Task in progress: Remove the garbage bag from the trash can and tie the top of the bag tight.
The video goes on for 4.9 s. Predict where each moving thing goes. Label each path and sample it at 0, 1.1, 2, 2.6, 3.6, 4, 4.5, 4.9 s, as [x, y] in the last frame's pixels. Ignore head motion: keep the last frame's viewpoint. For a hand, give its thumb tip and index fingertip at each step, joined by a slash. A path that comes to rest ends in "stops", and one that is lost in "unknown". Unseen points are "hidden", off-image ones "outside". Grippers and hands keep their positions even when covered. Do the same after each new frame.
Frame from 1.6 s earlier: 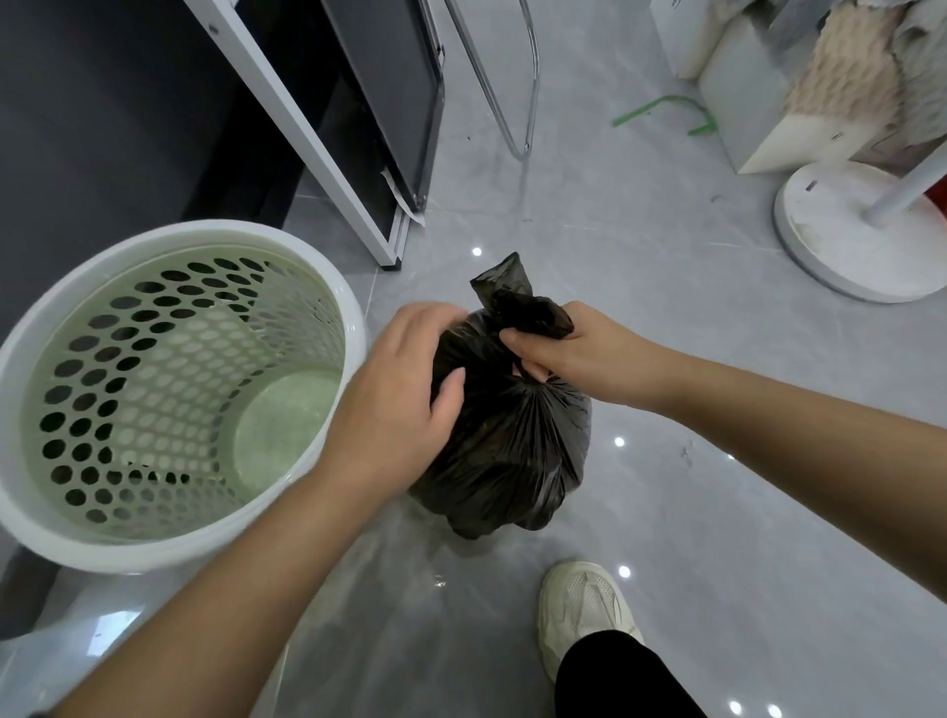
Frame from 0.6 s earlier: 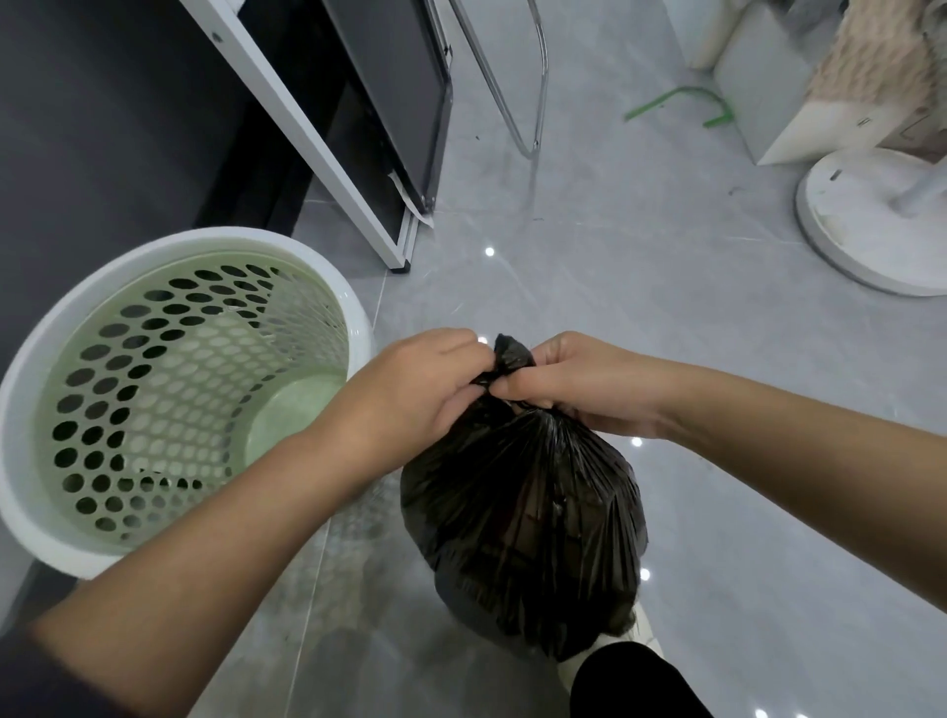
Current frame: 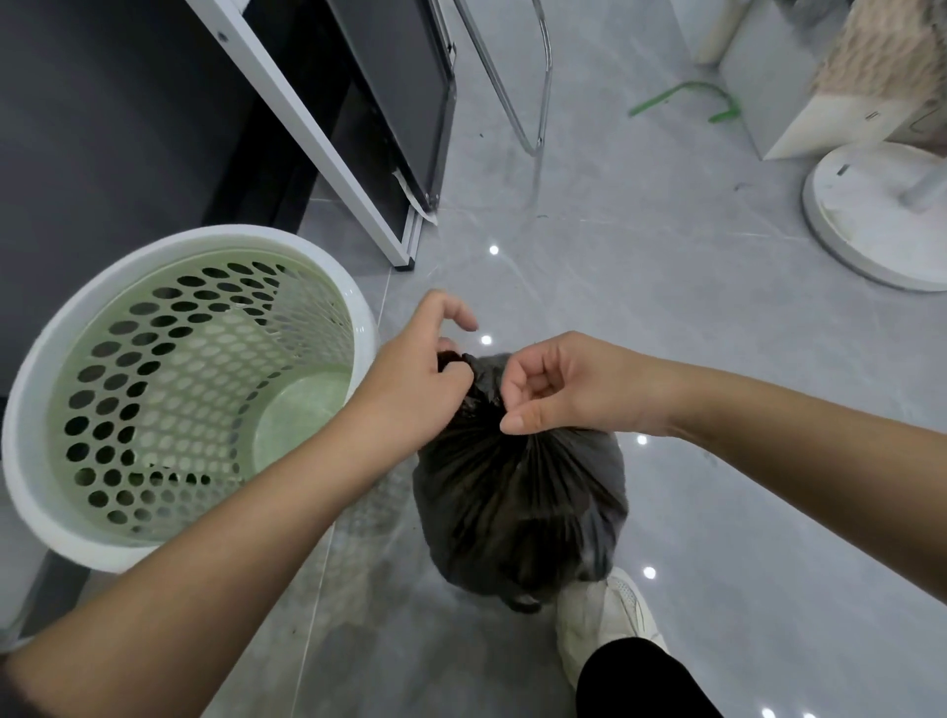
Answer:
black garbage bag: [518, 491] [520, 441] [521, 492] [537, 477] [541, 455] [529, 457] stops
left hand: [453, 366]/[473, 340] [482, 398]/[471, 438] [502, 353]/[517, 352] [540, 401]/[542, 400] [547, 400]/[549, 401] [535, 401]/[544, 401] [550, 408]/[558, 396] [551, 405]/[562, 416]
right hand: [503, 432]/[512, 415] [519, 380]/[517, 385] [555, 432]/[543, 434] [566, 413]/[556, 415] [561, 395]/[558, 392] [546, 410]/[553, 414] [563, 408]/[557, 411] [561, 404]/[554, 402]

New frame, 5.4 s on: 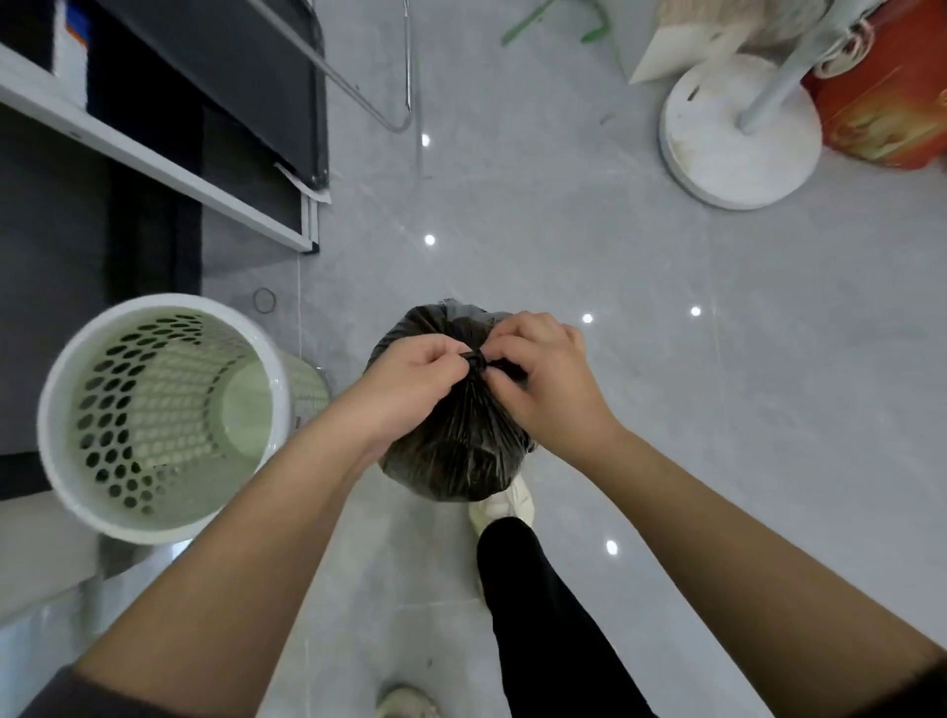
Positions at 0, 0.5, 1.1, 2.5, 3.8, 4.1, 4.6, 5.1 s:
black garbage bag: [456, 417] outside hidden hidden outside outside outside outside
left hand: [460, 367]/[476, 376] outside unknown
right hand: [486, 371]/[477, 361] outside unknown

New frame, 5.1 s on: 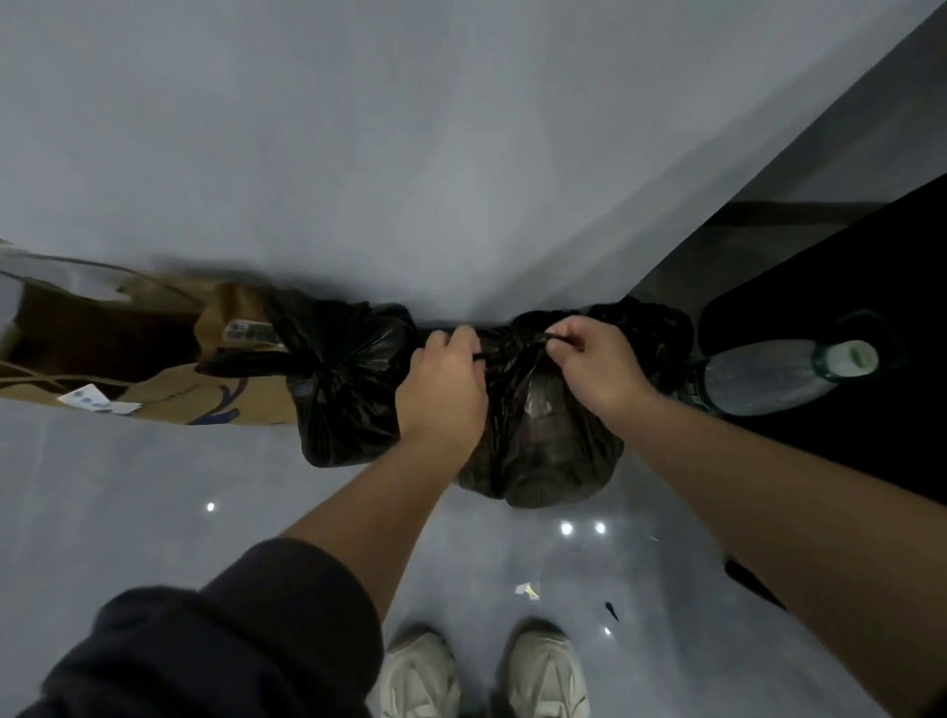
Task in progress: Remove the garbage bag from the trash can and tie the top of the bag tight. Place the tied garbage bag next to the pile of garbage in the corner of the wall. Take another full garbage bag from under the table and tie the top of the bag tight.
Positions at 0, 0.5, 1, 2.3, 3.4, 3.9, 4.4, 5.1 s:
black garbage bag: [530, 417] [505, 403] [497, 385] [499, 397] stops
left hand: [477, 351]/[469, 344] [459, 400]/[423, 349] [465, 388]/[415, 368] outside unknown
right hand: [545, 340]/[538, 342] [568, 383]/[589, 364] [536, 419]/[544, 410] outside/[517, 650] unknown

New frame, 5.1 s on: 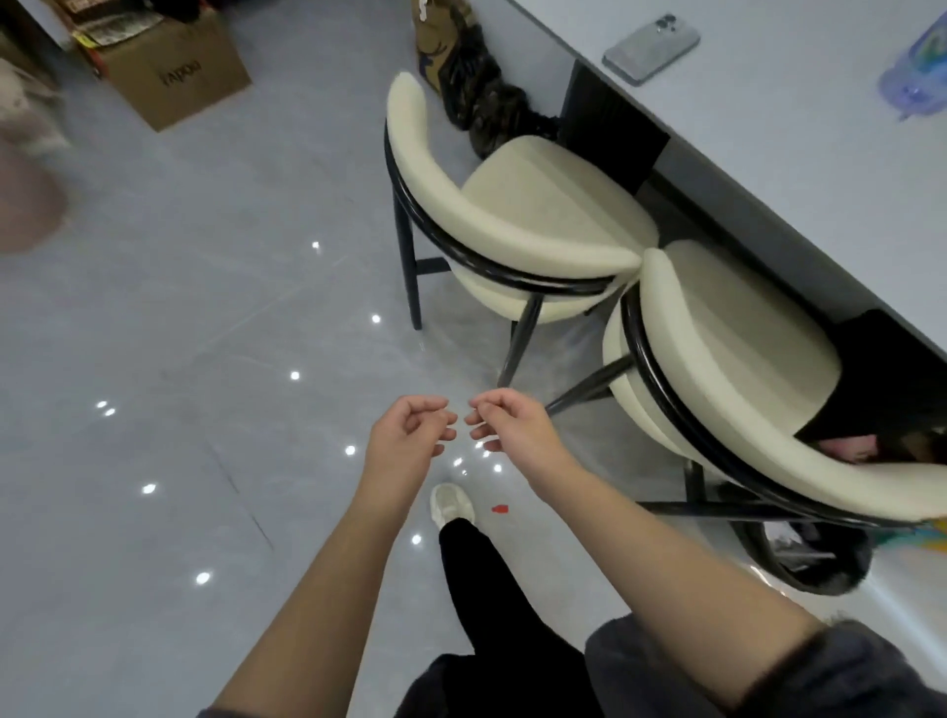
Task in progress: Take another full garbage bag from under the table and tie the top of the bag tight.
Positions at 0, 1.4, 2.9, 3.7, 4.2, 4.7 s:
black garbage bag with paper scraps: [806, 551] [806, 551] [815, 581] [806, 565] [823, 579] [818, 570]
left hand: [443, 417]/[447, 406] [673, 556]/[675, 554] [714, 544]/[719, 557] [734, 530]/[740, 537] [738, 536]/[748, 545] [745, 510]/[748, 509]
right hand: [484, 408]/[470, 406] [694, 541]/[690, 543] [777, 595]/[777, 595] [807, 564]/[798, 569] [873, 563]/[872, 564] [879, 528]/[876, 531]

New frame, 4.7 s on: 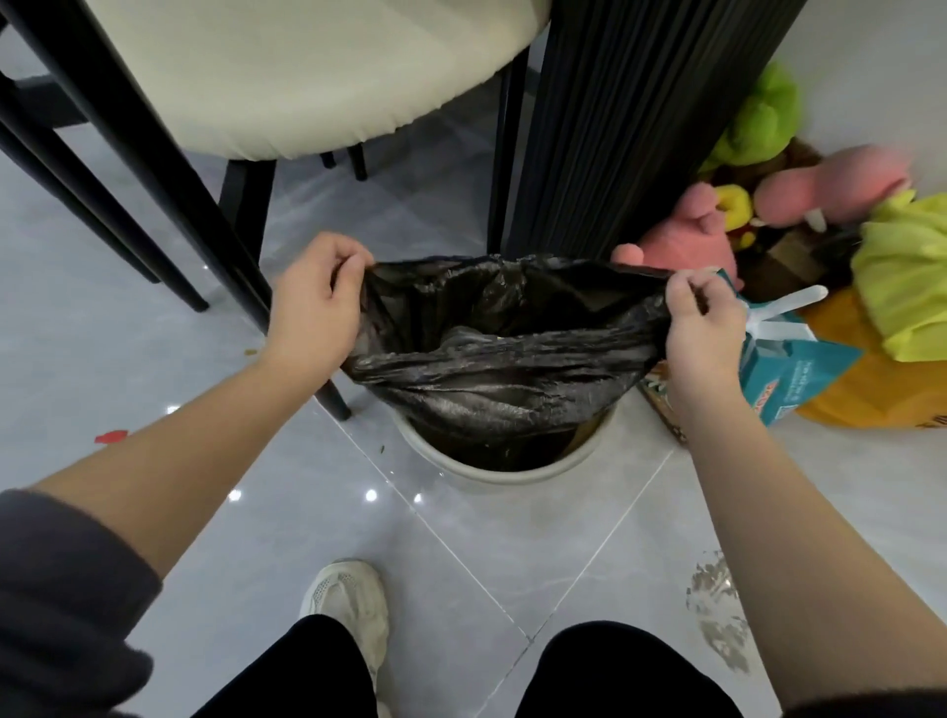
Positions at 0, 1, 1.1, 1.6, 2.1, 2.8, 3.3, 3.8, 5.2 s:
black garbage bag with paper scraps: [503, 355] [458, 379] [448, 385] [477, 383] [506, 368] [609, 318] [648, 283] [708, 183] [376, 444]
left hand: [352, 258]/[365, 262] [401, 305]/[416, 309] [414, 316]/[430, 316] [381, 389]/[380, 387] [443, 403]/[448, 410] [498, 358]/[496, 370] [525, 345]/[518, 359] [544, 353]/[526, 332] [282, 381]/[307, 385]
right hand: [672, 285]/[663, 287] [481, 332]/[470, 280] [432, 355]/[422, 281] [451, 299]/[465, 327] [472, 280]/[493, 309] [609, 183]/[617, 237] [690, 101]/[672, 137] outside [404, 339]/[403, 379]

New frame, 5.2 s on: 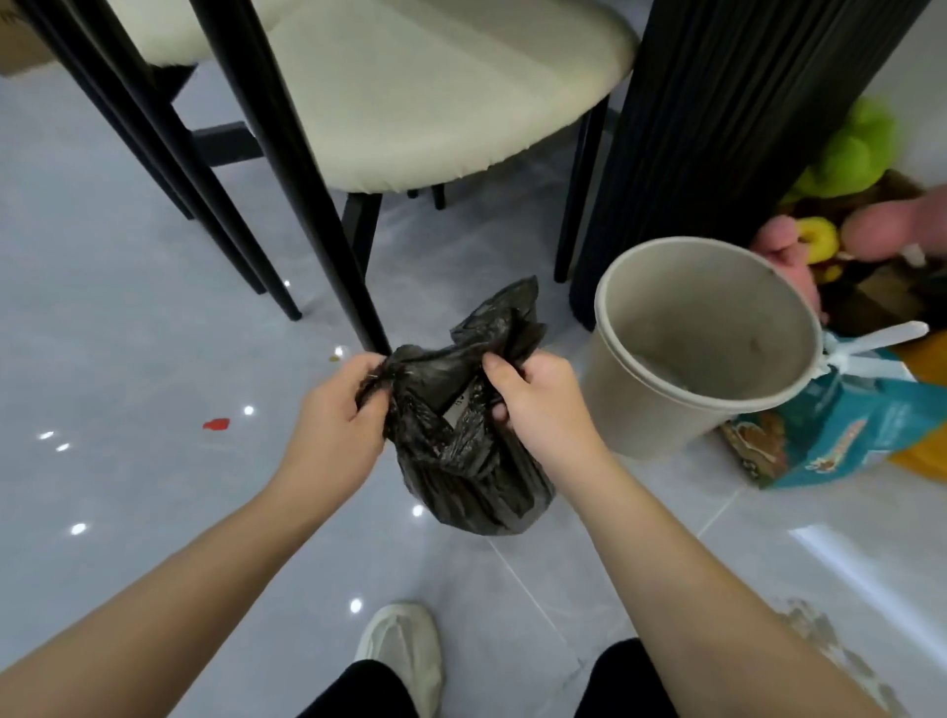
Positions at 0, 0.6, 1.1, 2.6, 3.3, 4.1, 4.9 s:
black garbage bag with paper scraps: [466, 437] [472, 478] [442, 501] [456, 505] [431, 522] [434, 524] [459, 470]
left hand: [382, 379]/[404, 383] [402, 441]/[410, 428] [405, 425]/[419, 383] [443, 459]/[455, 407] [463, 425]/[474, 425] [441, 415]/[437, 447] [441, 392]/[442, 387]
right hand: [489, 349]/[485, 385] [482, 383]/[490, 418] [465, 445]/[454, 444] [465, 428]/[452, 419] [400, 472]/[406, 429] [432, 454]/[452, 487] [448, 439]/[457, 436]

